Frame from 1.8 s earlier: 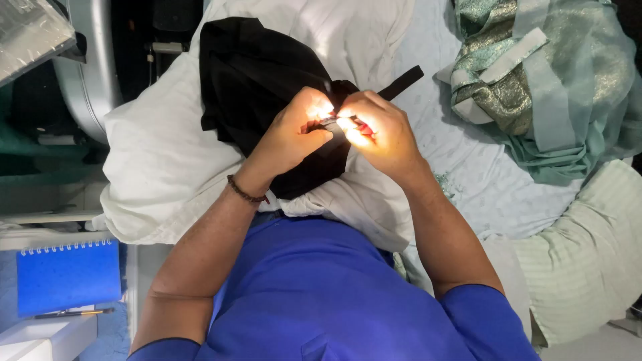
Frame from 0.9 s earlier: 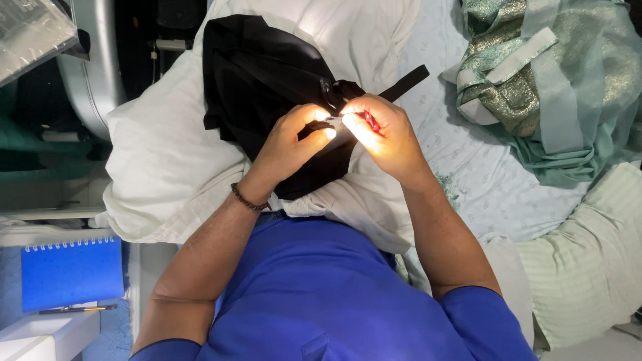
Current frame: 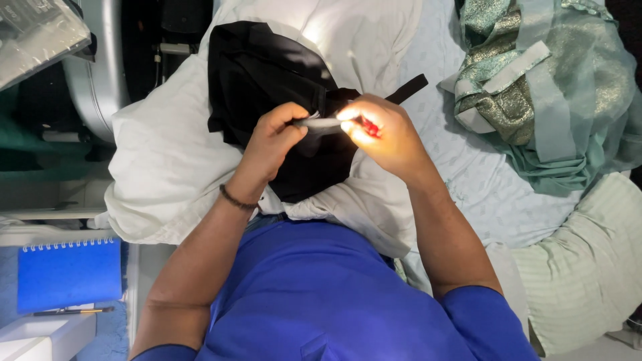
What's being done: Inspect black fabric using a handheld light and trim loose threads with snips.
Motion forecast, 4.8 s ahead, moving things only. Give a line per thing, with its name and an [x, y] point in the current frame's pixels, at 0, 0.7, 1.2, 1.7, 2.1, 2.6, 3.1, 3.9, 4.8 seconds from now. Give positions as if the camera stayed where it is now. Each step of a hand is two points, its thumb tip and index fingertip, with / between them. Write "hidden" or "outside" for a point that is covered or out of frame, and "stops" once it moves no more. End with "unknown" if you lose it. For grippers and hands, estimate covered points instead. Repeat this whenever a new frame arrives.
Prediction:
black garment with straps: [279, 89] [290, 96] [284, 75] [325, 147] [299, 69] [294, 75] [295, 72] [290, 75] [293, 84]
red thread snips: [370, 126] [355, 148] [383, 139] [438, 84] [399, 103] [396, 113] [398, 111] [394, 105] [348, 137]
left hand: [309, 128]/[309, 115] [339, 182]/[343, 177] [302, 108]/[323, 104] [334, 85]/[316, 109] [324, 112]/[329, 93] [326, 105]/[328, 109] [328, 107]/[331, 108] [325, 105]/[329, 112] [316, 120]/[319, 126]
right hand: [342, 124]/[342, 116] [345, 150]/[345, 142] [367, 138]/[360, 129] [405, 79]/[405, 92] [374, 105]/[370, 111] [370, 112]/[366, 107] [370, 106]/[367, 106] [371, 97]/[379, 86] [331, 140]/[335, 129]

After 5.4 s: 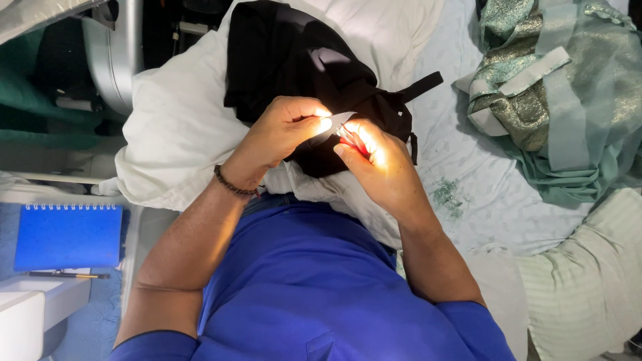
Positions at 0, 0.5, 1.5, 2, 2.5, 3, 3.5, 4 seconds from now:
right hand: [338, 147]/[343, 134] [337, 144]/[345, 132] [335, 144]/[346, 137] [337, 146]/[344, 142] [343, 148]/[351, 148] [342, 147]/[351, 146] [340, 147]/[348, 137] [337, 146]/[346, 132]

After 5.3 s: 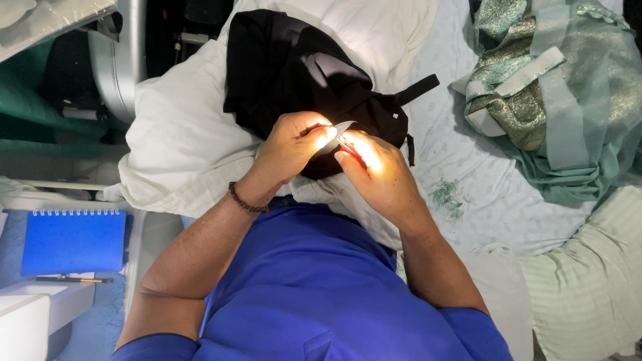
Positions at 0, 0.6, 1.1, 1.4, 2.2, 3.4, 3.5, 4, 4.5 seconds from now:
right hand: [338, 151]/[342, 142] [332, 150]/[342, 136] [352, 152]/[343, 159] [347, 147]/[344, 165] [347, 148]/[351, 149] [344, 150]/[348, 147] stops

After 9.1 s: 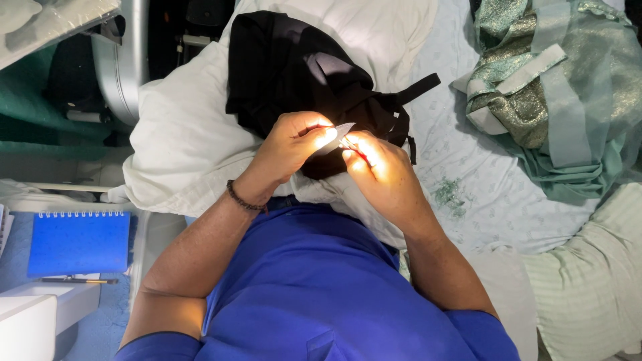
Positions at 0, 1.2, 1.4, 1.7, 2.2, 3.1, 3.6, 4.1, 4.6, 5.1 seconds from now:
right hand: [347, 149]/[346, 147] [345, 147]/[345, 148] [344, 145]/[344, 146] [342, 147]/[343, 148] [342, 146]/[342, 144] [342, 147]/[341, 147] [345, 141]/[349, 134] [339, 150]/[343, 148] [338, 147]/[344, 140] [341, 150]/[349, 149]

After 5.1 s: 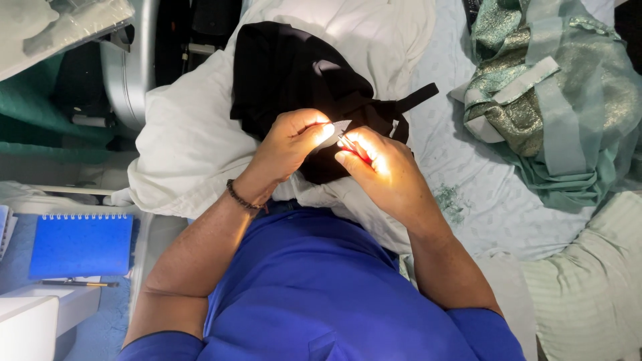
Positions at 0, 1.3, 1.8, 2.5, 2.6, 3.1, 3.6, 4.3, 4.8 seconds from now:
red thread snips: [353, 149] [353, 151] [354, 152] [355, 153] [355, 154] [356, 153] [354, 156] [373, 142] [384, 130]
right hand: [344, 153]/[351, 152] [339, 154]/[351, 157] [338, 153]/[350, 155] [342, 156]/[350, 157] [341, 154]/[351, 156] [344, 157]/[352, 154] [341, 159]/[347, 159] [352, 141]/[359, 148] [363, 136]/[370, 137]

